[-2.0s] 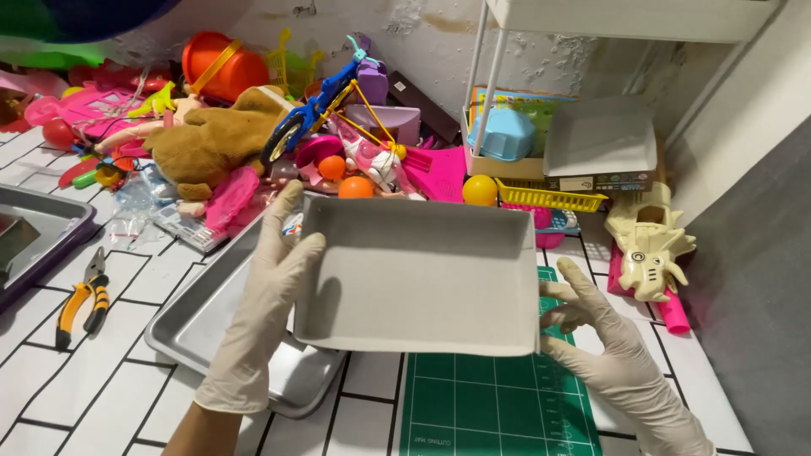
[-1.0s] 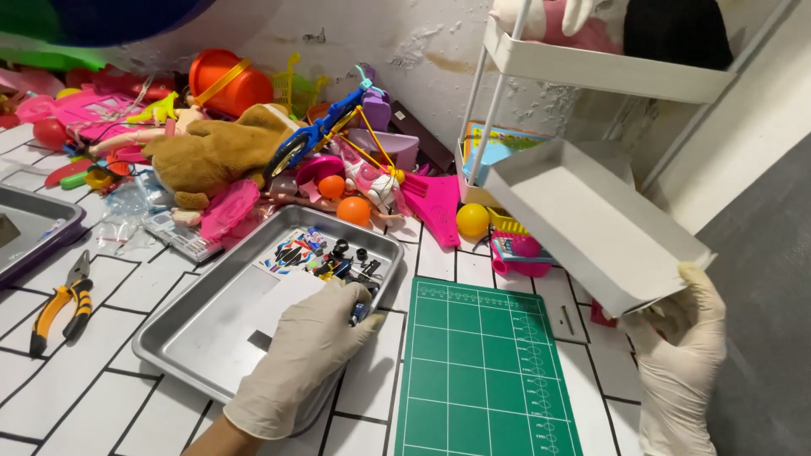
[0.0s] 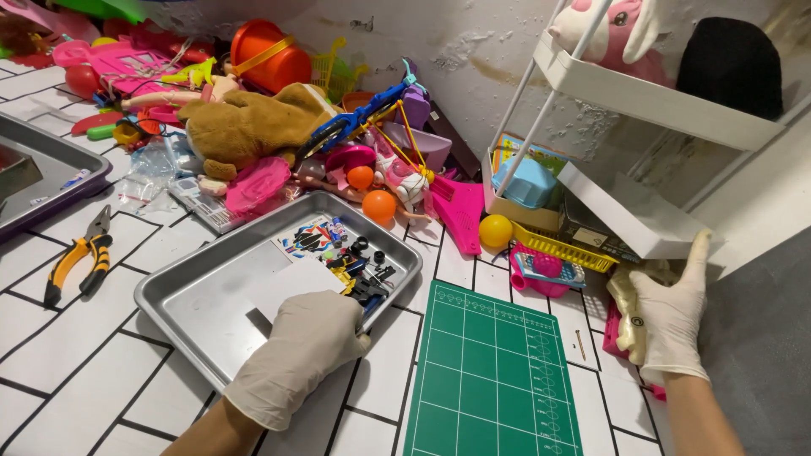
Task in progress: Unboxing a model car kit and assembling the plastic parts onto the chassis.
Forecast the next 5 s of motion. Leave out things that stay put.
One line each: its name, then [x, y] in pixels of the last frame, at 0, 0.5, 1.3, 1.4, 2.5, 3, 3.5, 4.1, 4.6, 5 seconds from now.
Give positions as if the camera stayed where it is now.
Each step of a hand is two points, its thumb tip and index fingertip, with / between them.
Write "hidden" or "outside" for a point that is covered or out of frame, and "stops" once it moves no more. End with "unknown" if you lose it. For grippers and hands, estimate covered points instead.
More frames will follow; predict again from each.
left hand: [363, 338]/[345, 337] [359, 339]/[347, 320] [452, 370]/[464, 353] [477, 398]/[497, 384] [464, 353]/[490, 331] [461, 355]/[482, 338] [465, 367]/[482, 350] stops
right hand: [634, 276]/[710, 230] [593, 325]/[602, 293] [602, 352]/[604, 327] [598, 352]/[605, 322] [532, 381]/[520, 346] [533, 382]/[522, 349] stops

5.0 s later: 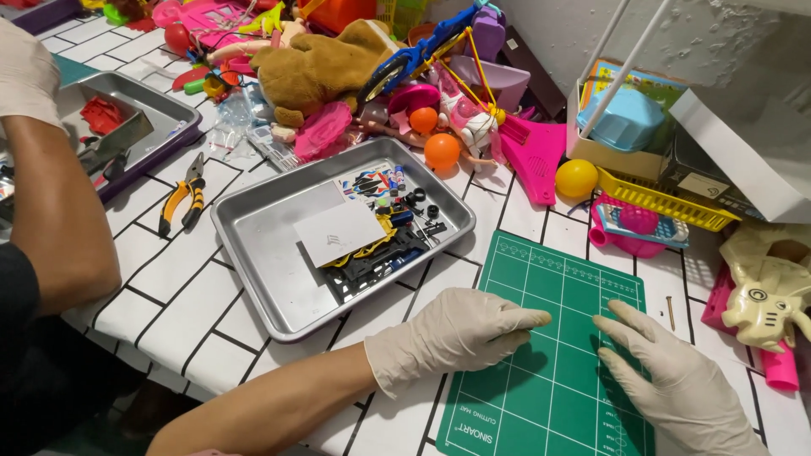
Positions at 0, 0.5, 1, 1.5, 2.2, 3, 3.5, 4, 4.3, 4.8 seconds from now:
large sticker sheet with white back: [340, 232] [340, 232] [340, 232] [340, 232] [365, 230] [312, 187] [285, 189] [270, 213] [256, 213] [256, 213]
yellow car body shell: [374, 237] [374, 237] [374, 237] [374, 237] [380, 240] [332, 201] [316, 200] [320, 208] stops
black plastic car chassis: [373, 262] [373, 262] [373, 262] [373, 262] [373, 262] [373, 262] [373, 262] [373, 262] [381, 258] [385, 250]
left hand: [524, 332]/[545, 315] [524, 333]/[545, 318] [523, 337]/[545, 320] [523, 332]/[553, 319] [348, 274]/[350, 246] [318, 198]/[329, 168] [298, 205]/[292, 163] [278, 204]/[266, 170] [369, 278]/[374, 235] [360, 274]/[382, 240]

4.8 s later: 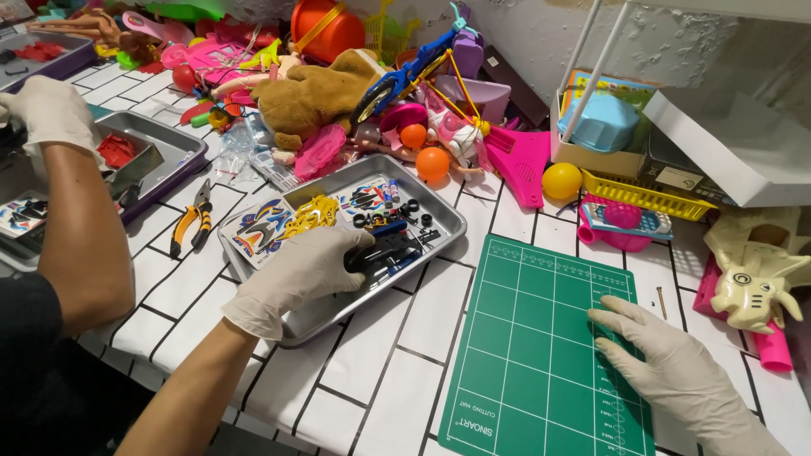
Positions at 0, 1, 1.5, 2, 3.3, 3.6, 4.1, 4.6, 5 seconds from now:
black plastic car chassis: [378, 255] [386, 229] [495, 282] [525, 310] [520, 328] [521, 331] stops
left hand: [357, 281]/[376, 248] [364, 237]/[384, 213] [465, 287]/[478, 261] [501, 321]/[518, 294] [504, 333]/[509, 309] [503, 332]/[509, 311] [492, 337]/[505, 314] stops
right hand: [600, 347]/[587, 316] [600, 346]/[587, 315] [596, 341]/[586, 308] [554, 358]/[559, 327] [549, 342]/[538, 335] [549, 342]/[538, 336] [549, 349]/[539, 338] stops

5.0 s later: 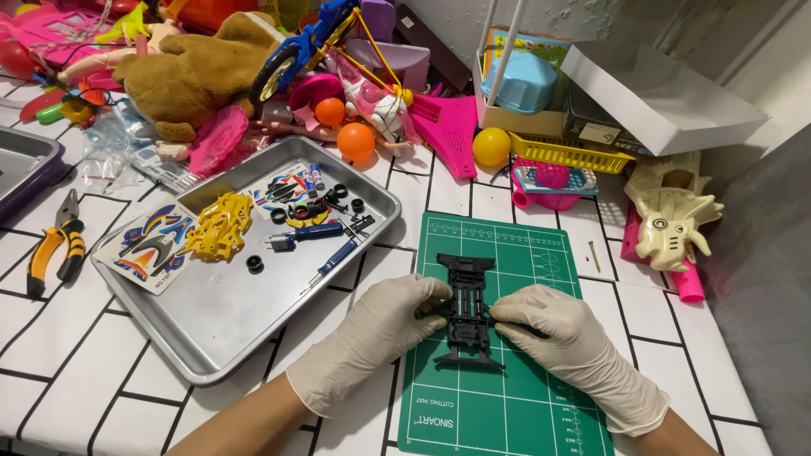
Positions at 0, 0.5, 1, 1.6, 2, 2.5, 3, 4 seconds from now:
left hand: [441, 324]/[449, 295] [437, 322]/[448, 296] [435, 322]/[447, 294] [442, 323]/[450, 297] [451, 310]/[451, 284] [394, 230]/[391, 229] [284, 218]/[288, 215] [296, 247]/[308, 222]

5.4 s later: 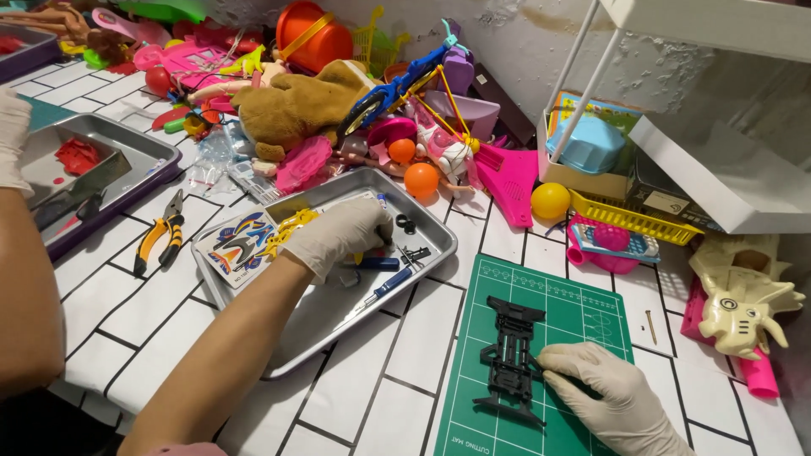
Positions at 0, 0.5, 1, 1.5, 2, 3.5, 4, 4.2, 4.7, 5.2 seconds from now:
left hand: [380, 246]/[389, 244] [367, 235]/[374, 227] [377, 221]/[375, 212] [378, 216]/[380, 211] [357, 229]/[359, 225] [363, 210]/[359, 213] [362, 204]/[361, 209] [363, 205]/[360, 206] [363, 214]/[361, 209] [355, 219]/[376, 195]

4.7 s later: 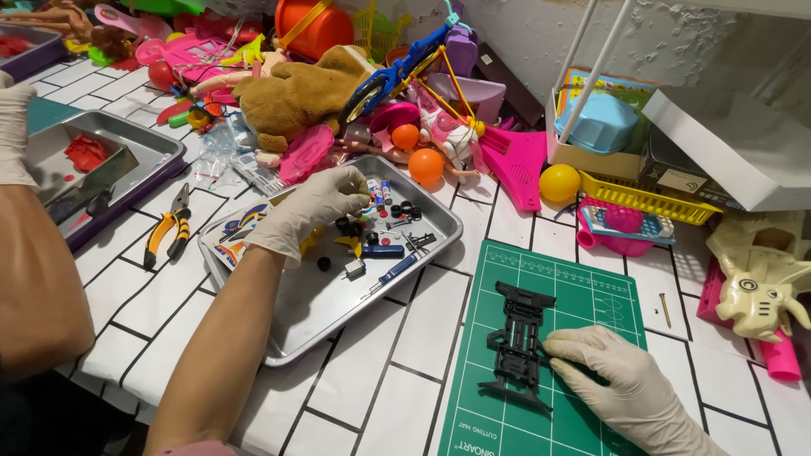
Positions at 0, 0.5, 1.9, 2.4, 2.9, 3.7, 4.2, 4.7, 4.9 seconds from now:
tiny metal kit part: hidden hidden hidden hidden hidden [436, 209] [545, 343] stops
left hand: [367, 201]/[365, 197] [360, 207]/[379, 182] [362, 220]/[382, 206] [362, 214]/[381, 213] [370, 217]/[382, 215] [438, 224]/[437, 202] [541, 341]/[546, 326] [537, 358]/[541, 347] [538, 359]/[541, 345]
right hand: [552, 363]/[546, 348] [552, 364]/[547, 349] [553, 364]/[545, 349] [552, 365]/[544, 349] [552, 364]/[545, 347] [553, 358]/[549, 343] [558, 370]/[567, 353] [553, 362]/[550, 351] [550, 362]/[546, 352]

